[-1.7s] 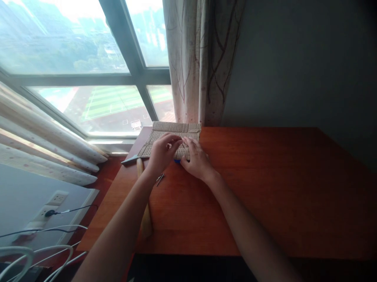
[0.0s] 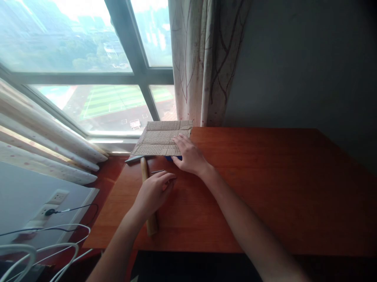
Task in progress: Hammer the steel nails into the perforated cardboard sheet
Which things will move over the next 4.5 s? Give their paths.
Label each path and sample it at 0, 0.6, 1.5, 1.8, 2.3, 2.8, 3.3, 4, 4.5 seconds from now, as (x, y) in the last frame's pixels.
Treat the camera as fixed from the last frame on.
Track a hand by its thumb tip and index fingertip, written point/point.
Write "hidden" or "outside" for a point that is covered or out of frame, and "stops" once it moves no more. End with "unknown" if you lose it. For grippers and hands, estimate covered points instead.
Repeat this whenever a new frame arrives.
left hand: (173, 181)/(177, 181) (183, 188)/(188, 188) (223, 173)/(225, 179) (224, 172)/(226, 179) (223, 173)/(225, 178) (222, 174)/(226, 178) (222, 174)/(225, 178) (219, 175)/(220, 177) (220, 189)/(222, 186)
right hand: (174, 156)/(171, 139) (178, 163)/(177, 142) (217, 166)/(210, 170) (217, 166)/(210, 170) (217, 166)/(210, 170) (218, 166)/(210, 166) (218, 166)/(210, 166) (216, 168)/(208, 169) (214, 168)/(209, 168)

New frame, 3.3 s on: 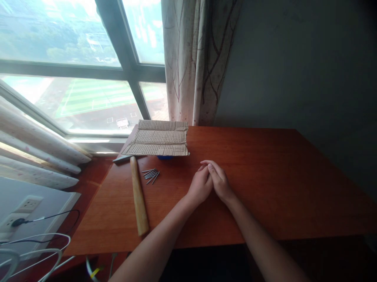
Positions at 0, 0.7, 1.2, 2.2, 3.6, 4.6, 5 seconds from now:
hammer with wooden handle: (137, 190) (137, 190) (137, 190) hidden (245, 181) (256, 175) (255, 171)
left hand: (213, 171)/(216, 175) (211, 173)/(212, 175) (211, 186)/(213, 184) unknown
right hand: (210, 164)/(202, 165) (208, 166)/(200, 167) (206, 167)/(201, 166) (204, 171)/(199, 170) (236, 159)/(239, 161) (245, 156)/(249, 158) (221, 160)/(219, 162)

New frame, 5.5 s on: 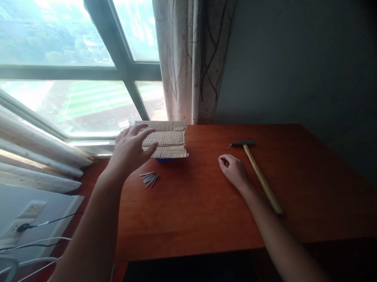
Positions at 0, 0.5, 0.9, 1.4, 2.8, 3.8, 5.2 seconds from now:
perforated cardboard sheet: (155, 139) (195, 154) (204, 156) (200, 153) stops
blue plastic support: (163, 160) (178, 166) (190, 170) (206, 177) (206, 177) (206, 177) (214, 175)
left hand: (154, 143)/(153, 132) (202, 164)/(198, 151) (196, 158)/(193, 146) (160, 155)/(160, 152) (155, 174)/(156, 174) (152, 173)/(153, 173) (217, 162)/(217, 162)
right hand: (221, 161)/(218, 163) (228, 152)/(222, 154) (231, 150)/(227, 144) (226, 147)/(221, 142) (240, 143)/(229, 146) (240, 143)/(231, 146) (234, 149)/(231, 158)

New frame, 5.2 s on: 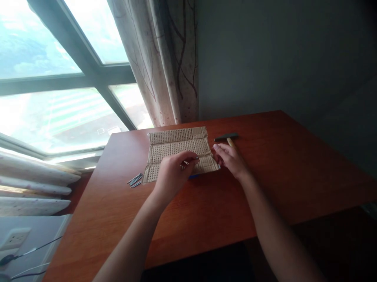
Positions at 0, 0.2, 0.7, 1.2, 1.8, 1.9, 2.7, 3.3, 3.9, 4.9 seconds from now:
hammer with wooden handle: (242, 160) (242, 160) (242, 160) (242, 160) (242, 160) (242, 160) (242, 150) (228, 154) (232, 151) (228, 154)
right hand: (215, 145)/(215, 154) (210, 150)/(211, 155) (209, 151)/(209, 151) (209, 151)/(208, 152) (208, 151)/(207, 152) (219, 145)/(218, 148) (243, 152)/(241, 155) (235, 161)/(240, 169) (235, 160)/(240, 167) (233, 163)/(236, 169)

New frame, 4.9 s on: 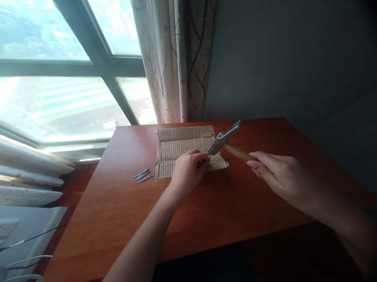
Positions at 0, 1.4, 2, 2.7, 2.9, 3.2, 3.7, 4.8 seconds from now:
hammer with wooden handle: (243, 155) (237, 162) (293, 136) (280, 137) (283, 137) (279, 136) (283, 136) (278, 133)
steel nail: hidden hidden hidden hidden hidden hidden (193, 161) (205, 158)
left hand: (206, 162)/(209, 164) (205, 168)/(207, 161) (181, 154)/(183, 150) (145, 179)/(145, 183) (143, 180)/(145, 183) (143, 177)/(144, 180) (190, 166)/(188, 163) (203, 159)/(205, 159)
right hand: (247, 163)/(248, 170) (241, 167)/(241, 173) (272, 133)/(273, 151) (264, 135)/(262, 150) (264, 135)/(261, 150) (261, 135)/(258, 149) (271, 140)/(259, 148) (268, 136)/(257, 147)

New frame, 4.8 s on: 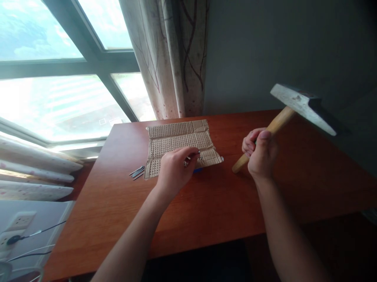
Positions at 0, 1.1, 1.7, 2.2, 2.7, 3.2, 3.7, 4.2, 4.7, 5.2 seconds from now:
hammer with wooden handle: (276, 125) (254, 137) (239, 148) (233, 148) (228, 151) (227, 152) (230, 152) (225, 156) (223, 158) (265, 125)
left hand: (197, 155)/(199, 155) (197, 157)/(200, 157) (198, 157)/(202, 157) (198, 158)/(203, 158) (198, 158)/(202, 160) (198, 158)/(200, 160) stops
right hand: (265, 130)/(254, 142) (248, 136)/(245, 145) (243, 154)/(253, 170) (235, 157)/(249, 171) (234, 157)/(248, 172) (230, 160)/(243, 174) (232, 159)/(245, 174) (228, 162)/(240, 175) (226, 163)/(237, 176) (246, 133)/(256, 147)

